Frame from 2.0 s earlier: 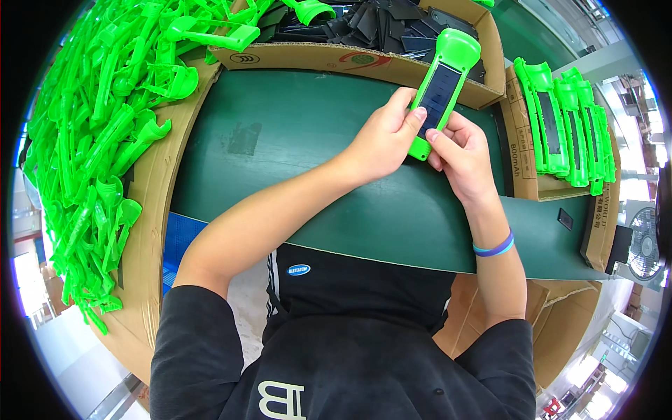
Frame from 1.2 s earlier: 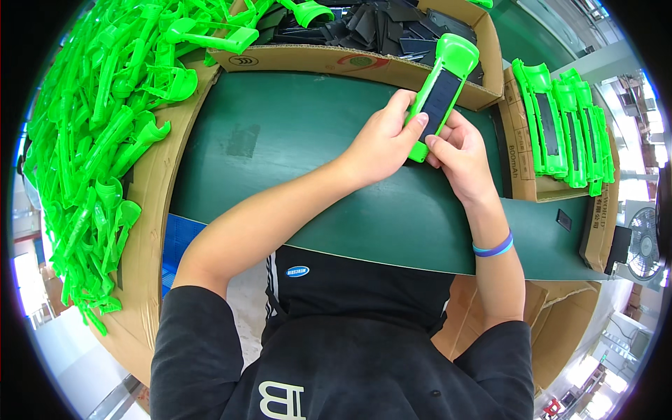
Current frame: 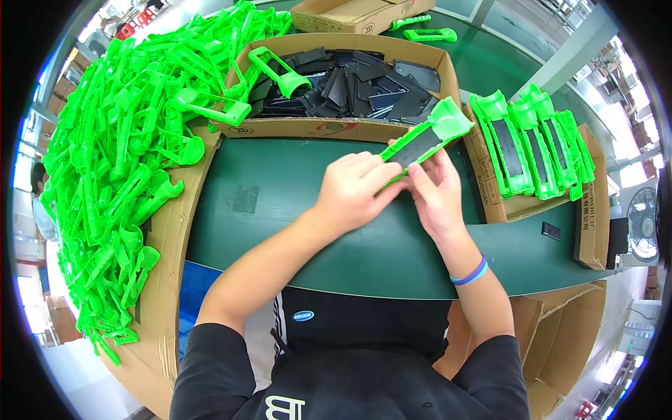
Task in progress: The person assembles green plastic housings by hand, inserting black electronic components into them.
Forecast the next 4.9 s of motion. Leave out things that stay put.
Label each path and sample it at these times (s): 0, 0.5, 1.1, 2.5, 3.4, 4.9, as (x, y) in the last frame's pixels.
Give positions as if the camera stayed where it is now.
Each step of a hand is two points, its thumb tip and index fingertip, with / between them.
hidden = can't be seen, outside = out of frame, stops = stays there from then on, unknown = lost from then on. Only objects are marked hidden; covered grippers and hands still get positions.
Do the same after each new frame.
green housing with black panel fitted: (422, 142) (424, 147) (426, 158) (402, 169) (401, 153) (352, 180)
left hand: (400, 183)/(400, 169) (391, 179)/(400, 173) (384, 162)/(402, 177) (393, 176)/(397, 154) (351, 143)/(376, 130) (309, 113)/(332, 128)
right hand: (411, 164)/(414, 134) (431, 162)/(418, 128) (449, 163)/(426, 124) (411, 179)/(396, 144) (398, 181)/(409, 140) (390, 191)/(371, 173)

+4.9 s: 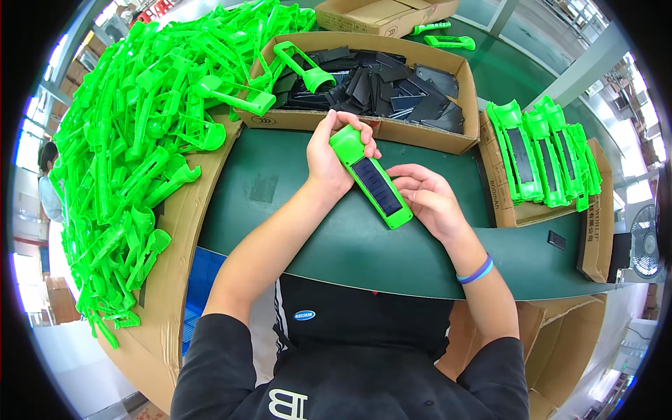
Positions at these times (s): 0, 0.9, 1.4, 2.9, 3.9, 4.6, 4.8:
green housing with black panel fitted: (371, 178) (405, 162) (428, 167) (562, 146) stops
green plastic housing: (302, 65) (302, 65) (302, 65) (302, 65) (301, 71) (372, 131) (394, 136)
black rectangular panel: hidden hidden hidden (352, 89) (380, 169) (419, 156) (425, 147)
left hand: (334, 110)/(356, 127) (394, 148)/(405, 117) (388, 169)/(401, 142) (348, 81)/(334, 86) (299, 69)/(320, 58) (361, 145)/(331, 87) (390, 155)/(374, 97)
right hand: (408, 191)/(390, 172) (442, 174)/(399, 177) (453, 211)/(463, 170) (382, 190)/(382, 187) (395, 170)/(394, 159) (421, 168)/(428, 155) (430, 167)/(435, 156)

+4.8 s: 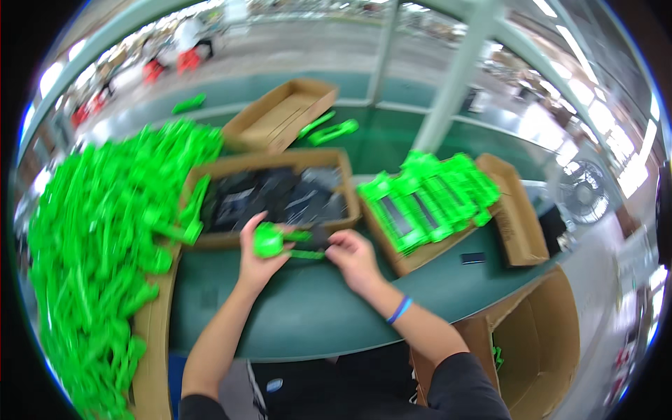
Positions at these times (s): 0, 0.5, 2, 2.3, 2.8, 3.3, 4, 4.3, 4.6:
green plastic housing: (288, 241) (292, 267) (292, 269) (292, 267) (295, 264) (295, 267) (299, 276) stops
black rectangular panel: (319, 238) (341, 236) (311, 263) (310, 262) (315, 257) (314, 260) (310, 272) stops
left hand: (291, 256)/(266, 215) (284, 246)/(286, 251) (284, 253)/(288, 252) (284, 253)/(288, 252) (298, 264)/(297, 249) (297, 265)/(295, 257) (292, 273)/(293, 266) stops
right hand: (328, 253)/(330, 242) (342, 245)/(345, 238) (322, 263)/(324, 261) (320, 260)/(319, 256) (327, 255)/(329, 250) (323, 258)/(329, 255) (325, 274)/(327, 273) (321, 271)/(325, 273) (327, 269)/(325, 269)

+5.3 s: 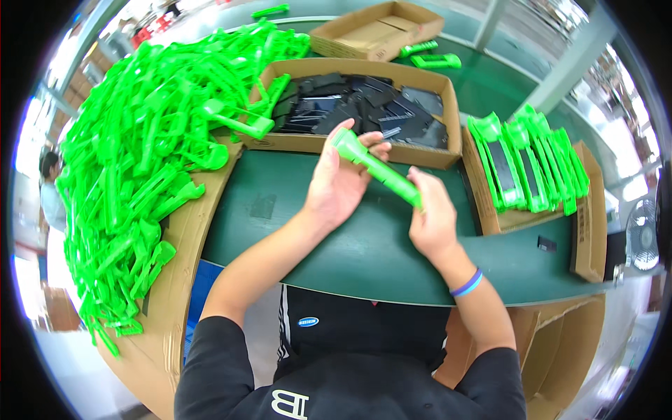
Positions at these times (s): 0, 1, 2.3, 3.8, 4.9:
green plastic housing: (378, 169) (348, 174) (384, 173) (569, 164) (569, 164)
black rectangular panel: hidden (349, 177) (395, 187) hidden (570, 170)
green plastic housing: (237, 119) (237, 119) (237, 119) (237, 119) (416, 180)
left hand: (328, 145)/(356, 120) (310, 120)/(355, 131) (310, 132)/(344, 126) (384, 190)/(381, 187) (400, 254)/(426, 252)
right hand: (413, 199)/(412, 171) (340, 197)/(341, 181) (400, 214)/(410, 178) (427, 128)/(432, 119) (440, 166)/(442, 167)

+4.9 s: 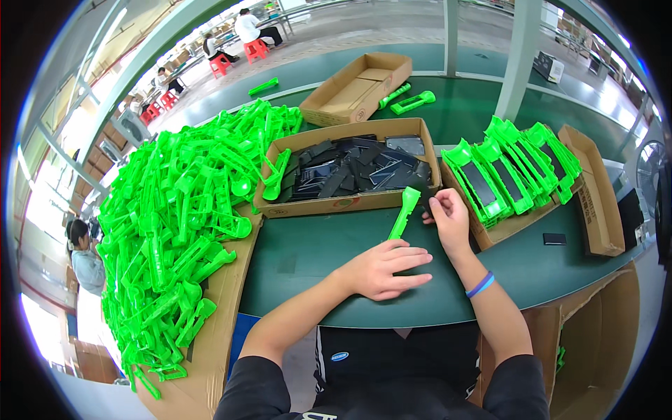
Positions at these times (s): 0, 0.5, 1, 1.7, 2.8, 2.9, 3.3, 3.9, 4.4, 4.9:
green plastic housing: (402, 218) (381, 247) (379, 255) (409, 275) (390, 229) (389, 228) (392, 223) (390, 228) (391, 232) (388, 238)
black rectangular panel: (428, 202) (412, 204) (411, 209) (412, 205) (404, 226) (405, 224) (409, 224) (401, 224) (397, 231) (393, 237)
left hand: (407, 284)/(428, 277) (381, 233)/(394, 217) (377, 238)/(392, 231) (383, 250)/(387, 237) (374, 212)/(381, 221) (375, 211)/(382, 220) (373, 211)/(379, 220) (374, 216)/(378, 224) (378, 234)/(375, 228) (377, 236)/(376, 234)
right hand: (431, 200)/(434, 200) (419, 212)/(423, 206) (417, 215)/(421, 204) (418, 213)/(423, 201) (413, 225)/(416, 220) (414, 223)/(416, 219) (416, 220)/(418, 217) (407, 222)/(410, 221) (410, 228)/(422, 220) (407, 235)/(414, 244)

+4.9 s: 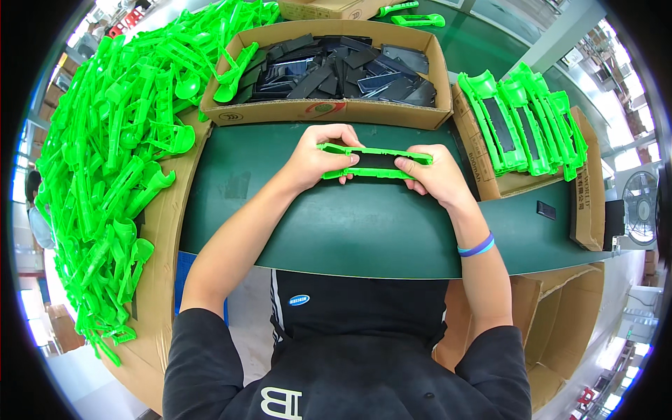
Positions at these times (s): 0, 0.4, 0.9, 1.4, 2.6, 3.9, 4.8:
green plastic housing: (374, 163) (379, 159) (356, 160) (352, 157) (347, 128) (327, 137) (338, 134)
black rectangular panel: (378, 163) (383, 158) (360, 160) (357, 158) hidden (337, 145) (343, 140)
left hand: (359, 158)/(358, 156) (364, 156)/(358, 153) (343, 157)/(339, 151) (338, 156)/(332, 150) (304, 119)/(314, 89) (283, 90)/(320, 83) (284, 95)/(310, 80)
right hand: (395, 163)/(401, 175) (401, 159)/(406, 169) (382, 160)/(392, 166) (379, 166)/(386, 167) (385, 154)/(388, 134) (339, 161)/(344, 136) (352, 145)/(346, 145)

